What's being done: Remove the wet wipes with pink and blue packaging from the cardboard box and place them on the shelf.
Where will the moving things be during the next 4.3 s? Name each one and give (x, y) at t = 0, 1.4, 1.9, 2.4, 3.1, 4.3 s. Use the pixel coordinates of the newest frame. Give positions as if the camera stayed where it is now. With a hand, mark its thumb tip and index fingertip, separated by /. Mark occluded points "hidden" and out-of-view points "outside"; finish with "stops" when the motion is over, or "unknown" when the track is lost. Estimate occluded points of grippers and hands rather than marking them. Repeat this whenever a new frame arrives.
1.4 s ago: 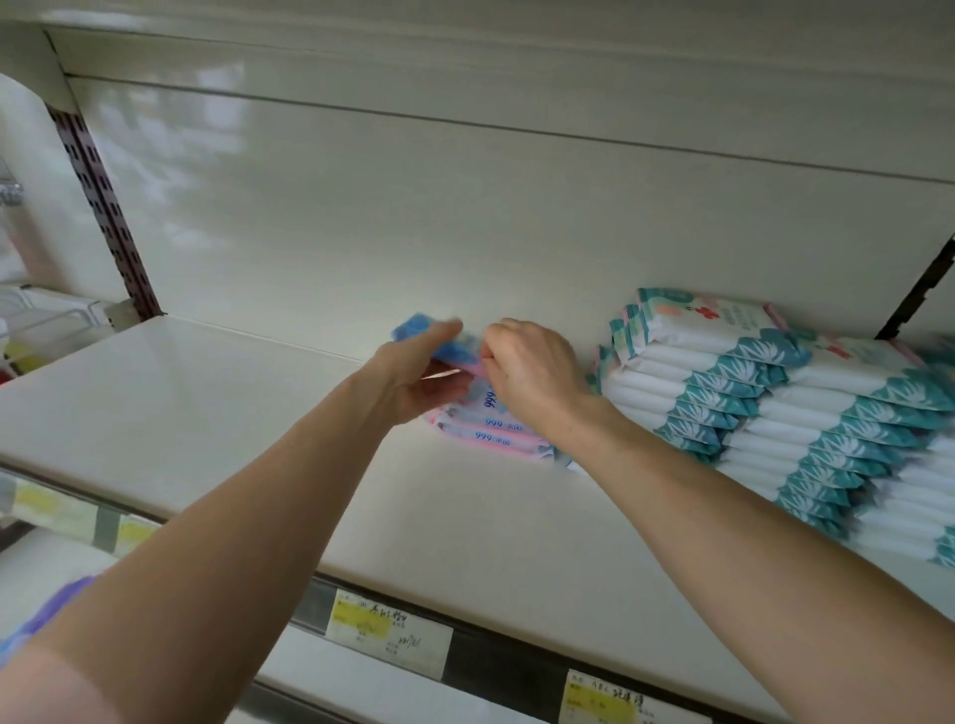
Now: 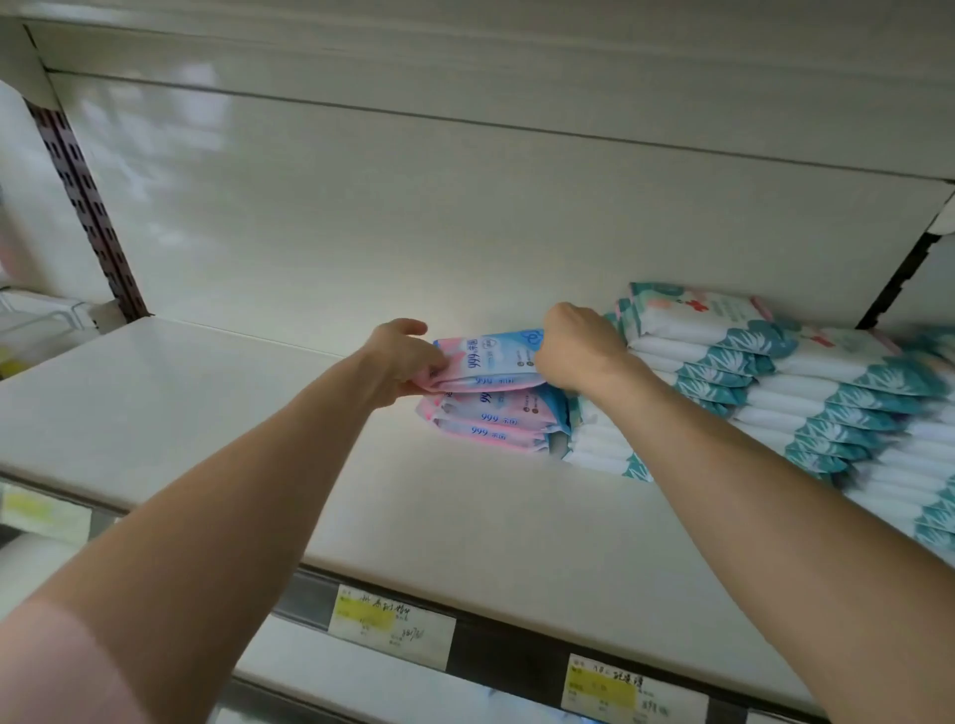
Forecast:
pink and blue wet wipes pack: (486, 360) (481, 375) (472, 375) (467, 379) (543, 422) hidden
left hand: (439, 368)/(431, 335) (432, 402)/(440, 407) (417, 399)/(430, 404) (417, 387)/(415, 390) (206, 642)/(210, 626) unknown
right hand: (556, 353)/(557, 352) (530, 402)/(523, 373) (525, 390)/(513, 369) (514, 386)/(500, 368) (312, 584)/(303, 584) unknown

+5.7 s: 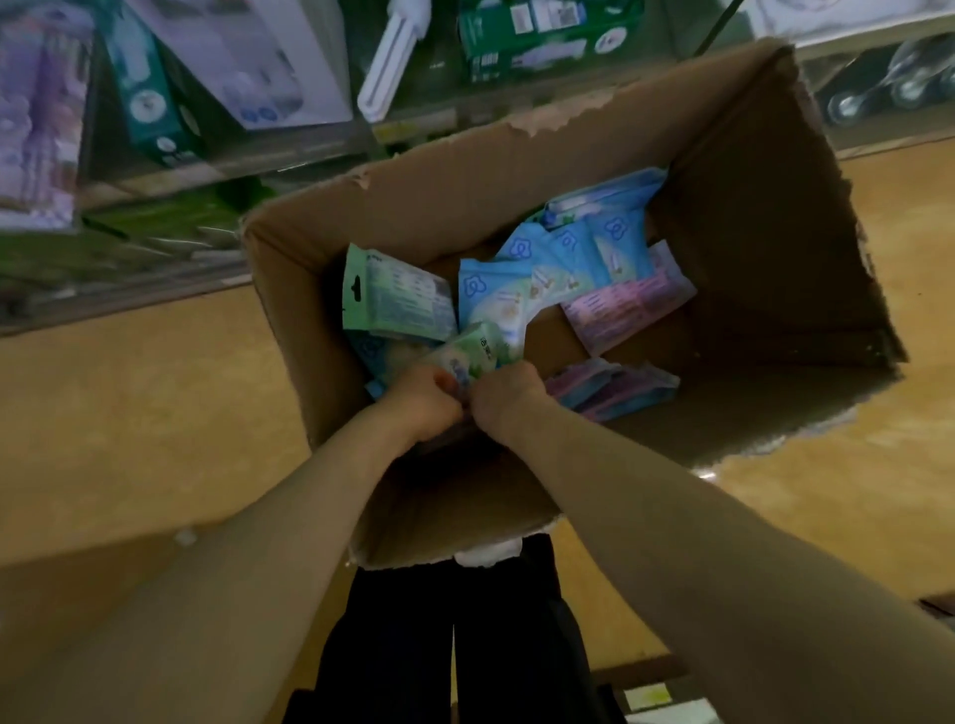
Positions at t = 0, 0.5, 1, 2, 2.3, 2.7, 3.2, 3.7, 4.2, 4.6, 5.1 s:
pink and blue wet wipes pack: hidden (473, 378) (470, 346) (457, 319) (568, 264) hidden hidden hidden hidden hidden hidden
pink and blue wet wipes pack: (579, 382) (561, 396) (544, 410) (542, 366) (737, 313) hidden hidden hidden hidden hidden hidden
left hand: (460, 410)/(465, 401) (468, 395)/(457, 386) (467, 362)/(454, 357) (472, 343)/(456, 337) (586, 294)/(572, 297) unknown

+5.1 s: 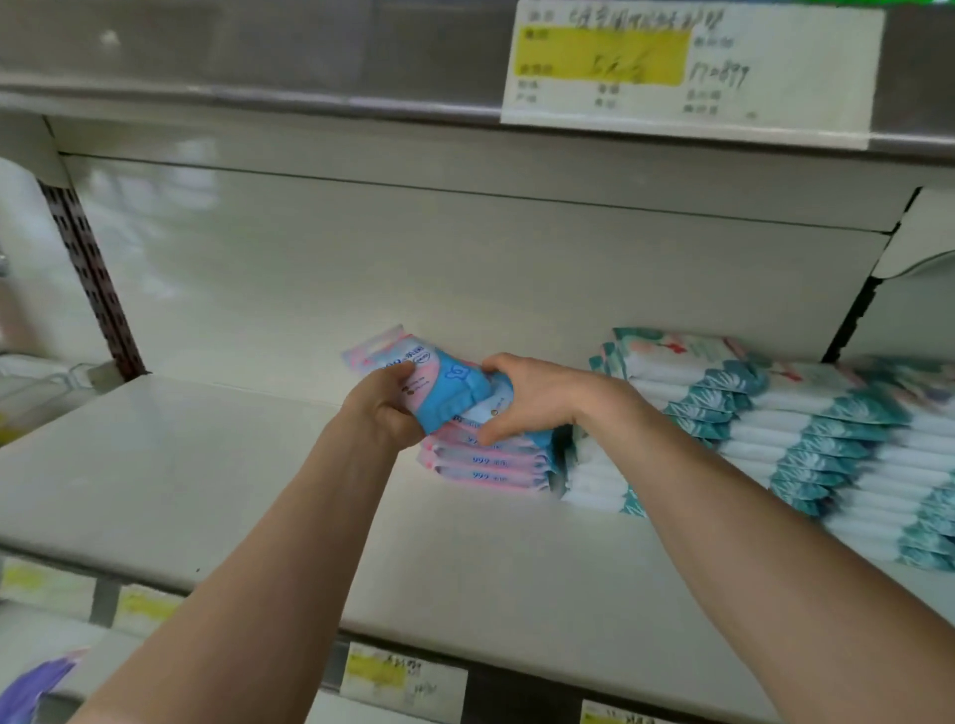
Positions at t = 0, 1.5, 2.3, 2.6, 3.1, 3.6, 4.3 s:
pink and blue wet wipes pack: (419, 378) (486, 384) (492, 393) (500, 392) (484, 396) (525, 399) hidden
pink and blue wet wipes pack: (489, 411) (491, 430) (491, 430) (491, 430) (491, 430) hidden hidden
left hand: (425, 368)/(447, 374) (433, 383)/(429, 386) (462, 383)/(459, 418) (475, 384)/(469, 418) (445, 378)/(433, 382) (305, 455)/(279, 435) unknown
right hand: (475, 438)/(477, 376) (503, 430)/(496, 387) (518, 425)/(500, 387) (522, 427)/(509, 387) (503, 405)/(481, 394) (338, 475)/(342, 463) unknown

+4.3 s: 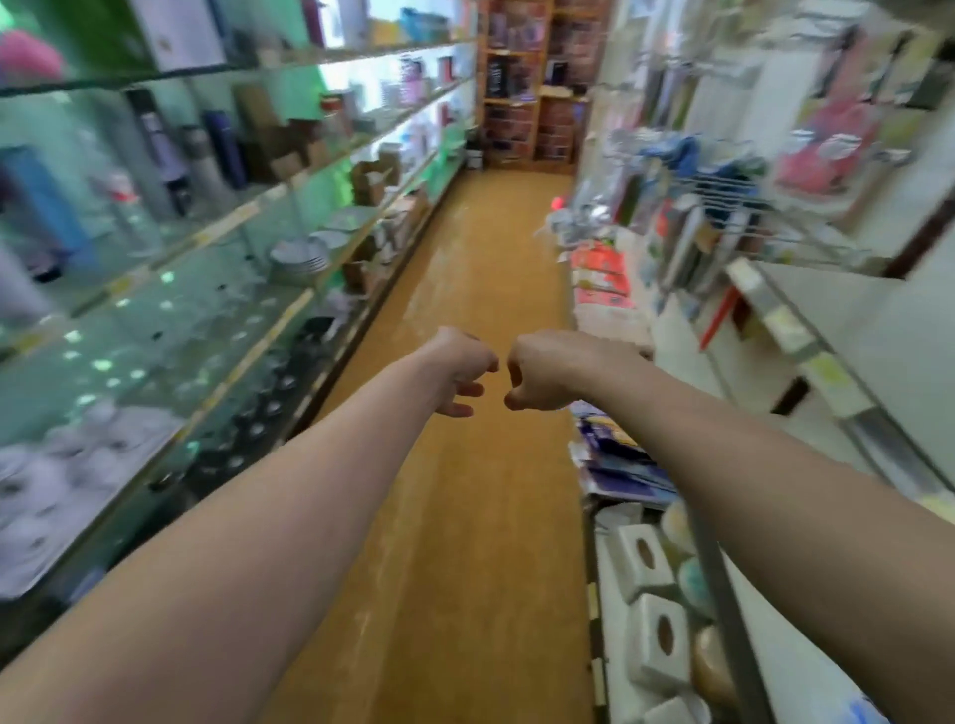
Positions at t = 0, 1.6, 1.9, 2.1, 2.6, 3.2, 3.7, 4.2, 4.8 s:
pink and blue wet wipes pack: hidden hidden outside outside outside outside outside outside (169, 584)
pink and blue wet wipes pack: hidden outside outside outside outside outside outside outside (227, 576)
left hand: (493, 366)/(486, 351) outside outside outside outside outside outside outside (189, 539)/(208, 530)

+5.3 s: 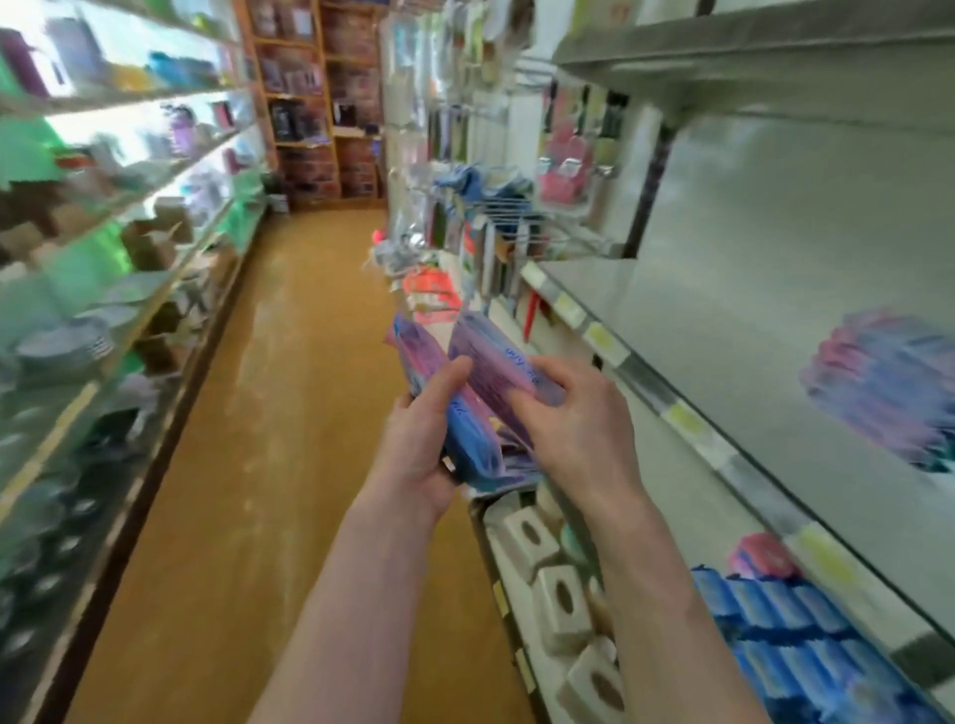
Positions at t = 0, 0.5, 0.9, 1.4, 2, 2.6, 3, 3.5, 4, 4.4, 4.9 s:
pink and blue wet wipes pack: (448, 400) (663, 320) (768, 280) (835, 262) (905, 274) outside outside outside outside outside (950, 304)
pink and blue wet wipes pack: (501, 376) (710, 285) (821, 268) (941, 291) (936, 282) (931, 272) stops
left hand: (473, 363)/(467, 376) (696, 293)/(701, 314) (810, 261)/(804, 275) (877, 239)/(864, 264) (915, 277)/(950, 263) (911, 275)/(899, 278) (887, 294)/(882, 290) (941, 299)/outside outside outside (928, 278)/(917, 275)
right hand: (513, 384)/(509, 358) (714, 310)/(708, 308) (857, 298)/(838, 301) outside (895, 270)/(932, 256) outside outside outside outside outside (954, 341)/outside

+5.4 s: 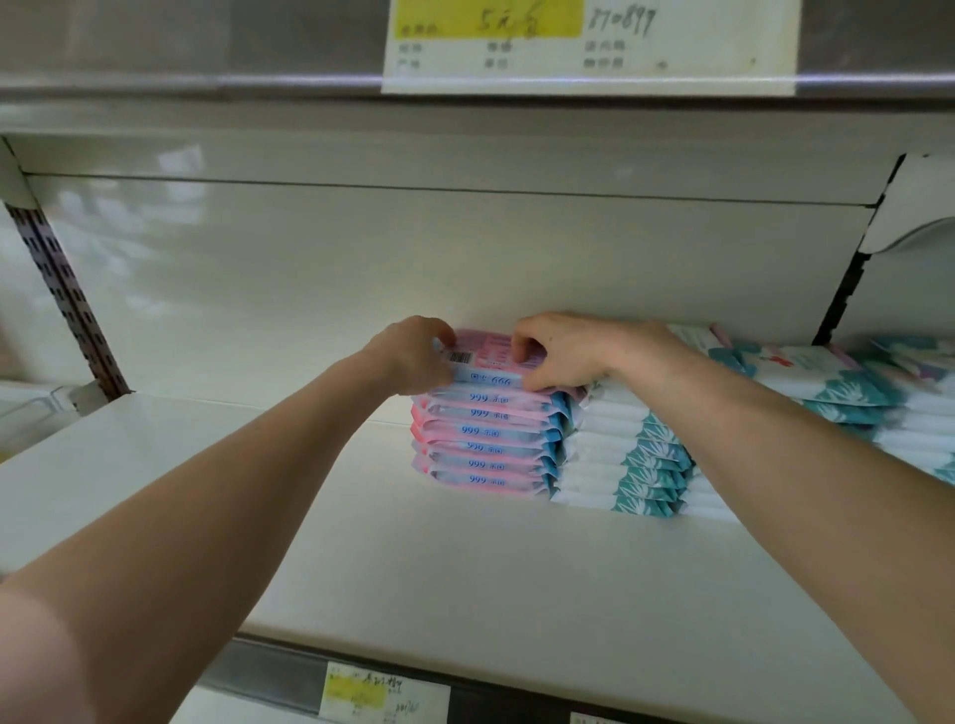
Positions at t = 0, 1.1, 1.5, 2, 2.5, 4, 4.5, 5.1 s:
pink and blue wet wipes pack: (486, 361) (432, 372) (495, 356) (506, 322) (487, 320) (486, 363) (437, 382) (437, 382)
left hand: (446, 364)/(458, 337) (462, 359)/(472, 380) (429, 349)/(435, 344) (426, 256)/(436, 301) (487, 320)/(490, 323) (464, 381)/(465, 336) (384, 382)/(381, 342) outside
right hand: (525, 381)/(516, 359) (475, 377)/(437, 312) (511, 388)/(519, 363) (522, 305)/(527, 312) (453, 347)/(463, 326) (521, 397)/(497, 341) (443, 378)/(438, 375) (65, 631)/(39, 619)

